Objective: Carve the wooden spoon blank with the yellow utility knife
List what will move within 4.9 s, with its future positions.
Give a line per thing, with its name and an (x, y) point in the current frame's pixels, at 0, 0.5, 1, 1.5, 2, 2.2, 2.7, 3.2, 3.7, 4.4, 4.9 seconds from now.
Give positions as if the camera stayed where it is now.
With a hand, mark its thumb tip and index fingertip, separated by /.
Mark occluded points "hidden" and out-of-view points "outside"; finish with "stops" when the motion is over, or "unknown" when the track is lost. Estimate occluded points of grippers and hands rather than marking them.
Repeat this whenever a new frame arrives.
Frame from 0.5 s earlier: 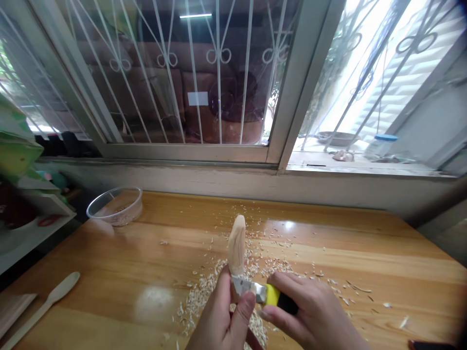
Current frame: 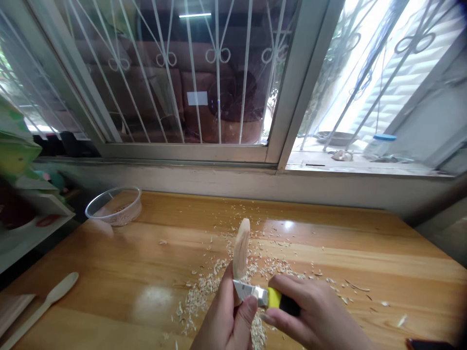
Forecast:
wooden spoon blank: (240, 262) (240, 263) (235, 260) (237, 262) (234, 261) (234, 260) (241, 265) (251, 277) (242, 273) (236, 288) hidden
yellow and black utility knife: (284, 303) (286, 305) (280, 301) (285, 306) (279, 300) (279, 299) (291, 289) (298, 281) (278, 287) (287, 291) (284, 308)
left hand: (252, 288)/(235, 261) (250, 293)/(238, 264) (242, 284)/(241, 276) (250, 290)/(236, 267) (242, 283)/(240, 274) (243, 282)/(242, 276) (232, 261)/(249, 293) (255, 285)/(251, 300) (235, 264)/(223, 244) (260, 291)/(250, 273) unknown
right hand: (261, 314)/(283, 314) (264, 317)/(284, 317) (255, 314)/(277, 304) (262, 320)/(280, 313) (255, 313)/(279, 307) (254, 315)/(277, 304) (279, 280)/(290, 303) (272, 275)/(270, 248) (245, 287)/(256, 286) (266, 295)/(266, 290) (262, 327)/(268, 306)

